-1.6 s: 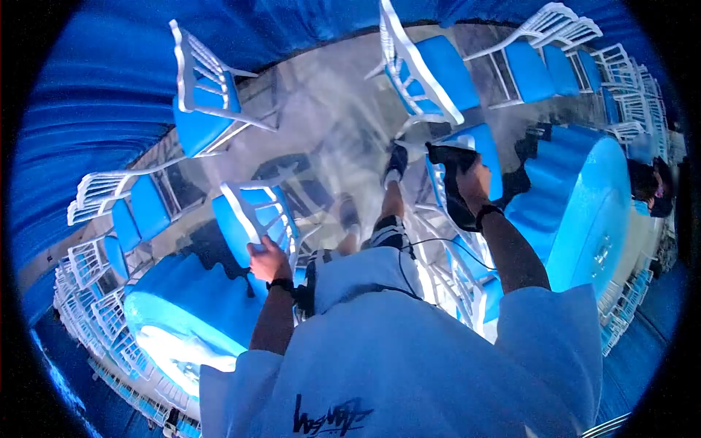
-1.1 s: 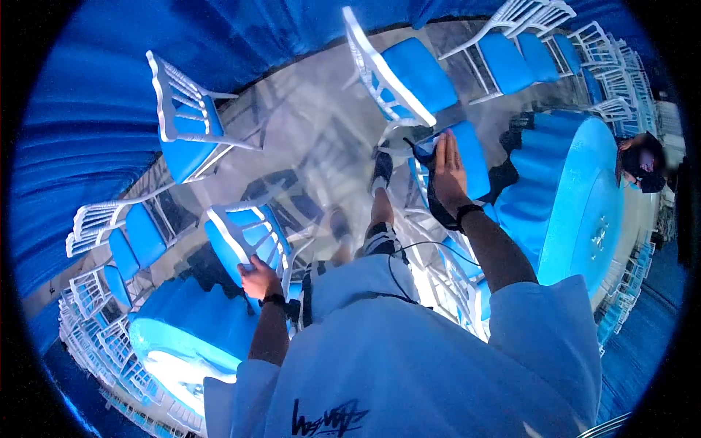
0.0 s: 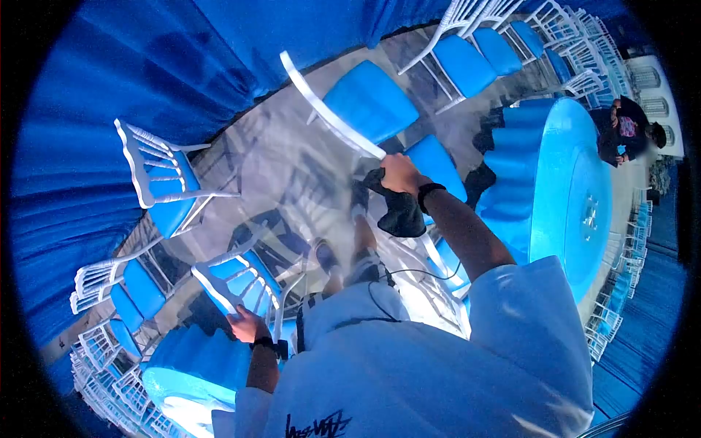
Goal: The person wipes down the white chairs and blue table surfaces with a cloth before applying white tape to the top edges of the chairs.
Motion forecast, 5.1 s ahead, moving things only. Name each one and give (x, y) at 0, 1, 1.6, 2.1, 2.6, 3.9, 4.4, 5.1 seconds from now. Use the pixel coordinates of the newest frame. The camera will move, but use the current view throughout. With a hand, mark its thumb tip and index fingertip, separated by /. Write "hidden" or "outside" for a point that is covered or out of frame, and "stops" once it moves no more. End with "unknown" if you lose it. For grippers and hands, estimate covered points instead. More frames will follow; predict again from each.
dark gray and blue cleaning cloth: (399, 206) (384, 184) (383, 173) (392, 174) (404, 225) (448, 277) (408, 338) (453, 288)
left hand: (237, 304)/(229, 314) (238, 304)/(228, 314) (268, 253)/(249, 238) (271, 129)/(263, 104) (241, 155)/(242, 141) (409, 233)/(418, 226) stops
right hand: (386, 178)/(385, 168) (373, 171)/(367, 172) (375, 174)/(369, 170) (391, 167)/(386, 161) (409, 231)/(425, 213) (409, 294)/(434, 285) (398, 320)/(431, 322) (450, 266)/(466, 285)

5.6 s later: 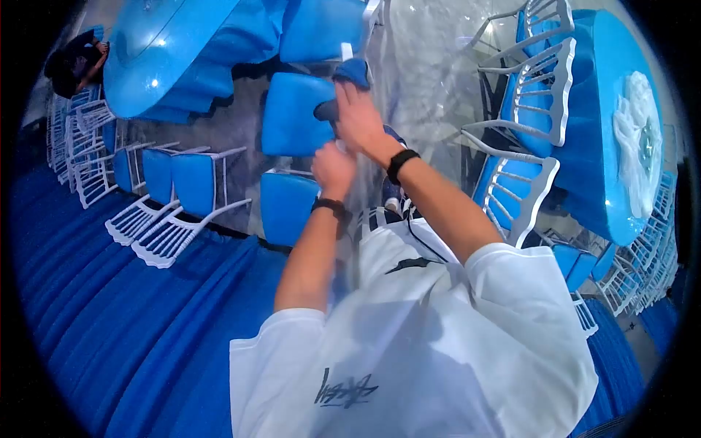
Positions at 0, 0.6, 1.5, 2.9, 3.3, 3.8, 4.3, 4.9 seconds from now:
dark gray and blue cleaning cloth: (346, 85) (350, 42) (336, 48) outside outside outside outside outside
left hand: (352, 146)/(338, 150) (349, 149)/(338, 149) (349, 146)/(338, 146) (380, 20)/(368, 8) (372, 14)/(364, 14) (369, 15)/(358, 15) (372, 13)/(366, 10) (371, 6)/(367, 6)
right hand: (341, 117)/(339, 80) (334, 69)/(335, 44) (337, 73)/(332, 37) (417, 1)/outside outside (389, 3)/outside outside outside

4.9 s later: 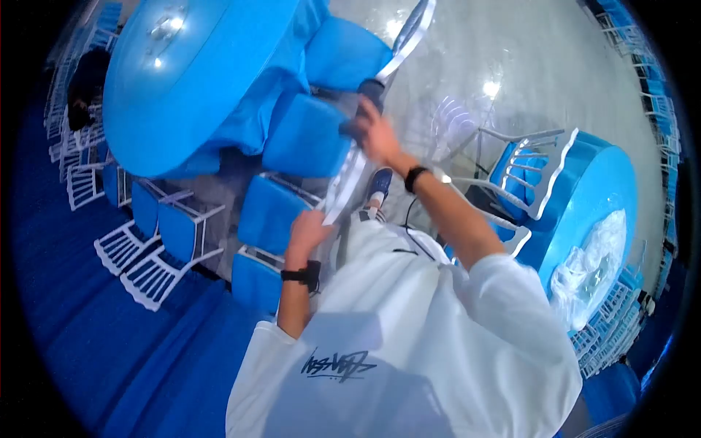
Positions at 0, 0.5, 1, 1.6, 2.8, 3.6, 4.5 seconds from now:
dark gray and blue cleaning cloth: (365, 107) (348, 186) (368, 125) (367, 122) (372, 130) hidden (396, 131)
left hand: (328, 229)/(326, 221) (355, 146)/(348, 133) (369, 166)/(347, 144) (365, 159)/(358, 150) (364, 181)/(352, 175) (384, 132)/(364, 113) (388, 165)/(382, 153)
right hand: (366, 136)/(355, 120) (364, 207)/(340, 197) (367, 155)/(356, 128) (363, 152)/(356, 123) (361, 178)/(351, 167) (372, 118)/(365, 109) (410, 146)/(400, 146)

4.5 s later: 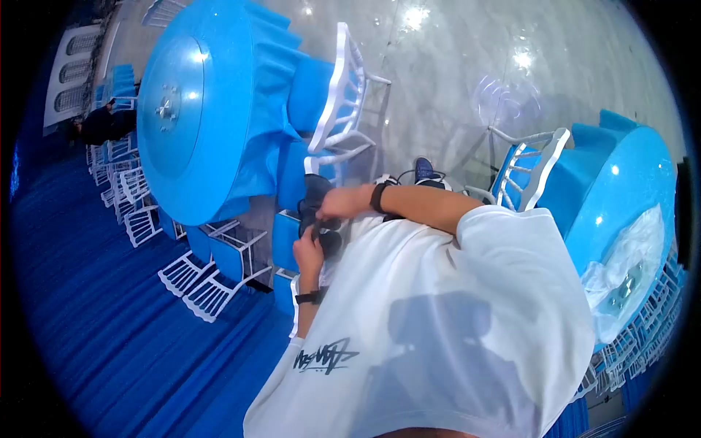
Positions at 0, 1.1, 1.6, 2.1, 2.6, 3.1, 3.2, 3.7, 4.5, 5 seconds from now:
dark gray and blue cleaning cloth: (318, 208) (362, 52) (370, 55) (366, 48) (364, 87) (368, 50) (367, 45) (362, 33) (363, 22) (363, 48)
left hand: (318, 234)/(315, 224) (346, 24)/(341, 24) (349, 22)/(344, 23) (344, 30)/(337, 30) (353, 30)/(343, 28) (351, 26)/(345, 27) (351, 24)/(344, 26) stops
right hand: (330, 219)/(324, 218) (346, 66)/(345, 62) (351, 69)/(348, 64) (352, 60)/(349, 55) (350, 105)/(345, 102) (349, 80)/(348, 65) (351, 74)/(350, 59) (353, 50)/(349, 42) (355, 48)/(352, 39) (361, 59)/(358, 53)

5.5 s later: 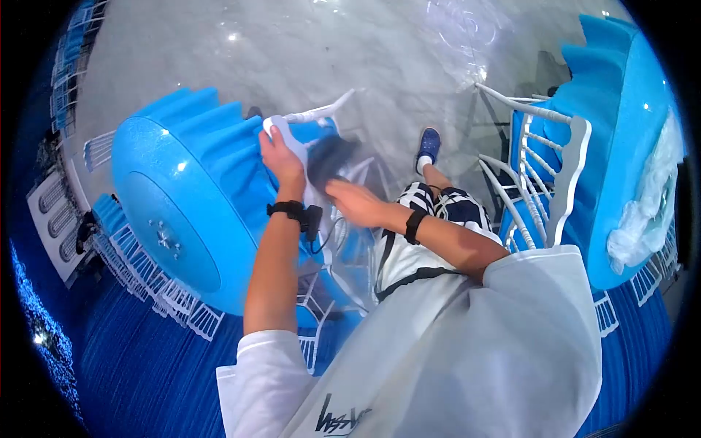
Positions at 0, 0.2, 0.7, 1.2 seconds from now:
dark gray and blue cleaning cloth: (330, 160) (314, 151) (320, 141) (325, 145)
right hand: (340, 199)/(325, 190) (326, 173)/(314, 165) (328, 184)/(318, 176) (329, 189)/(320, 180)

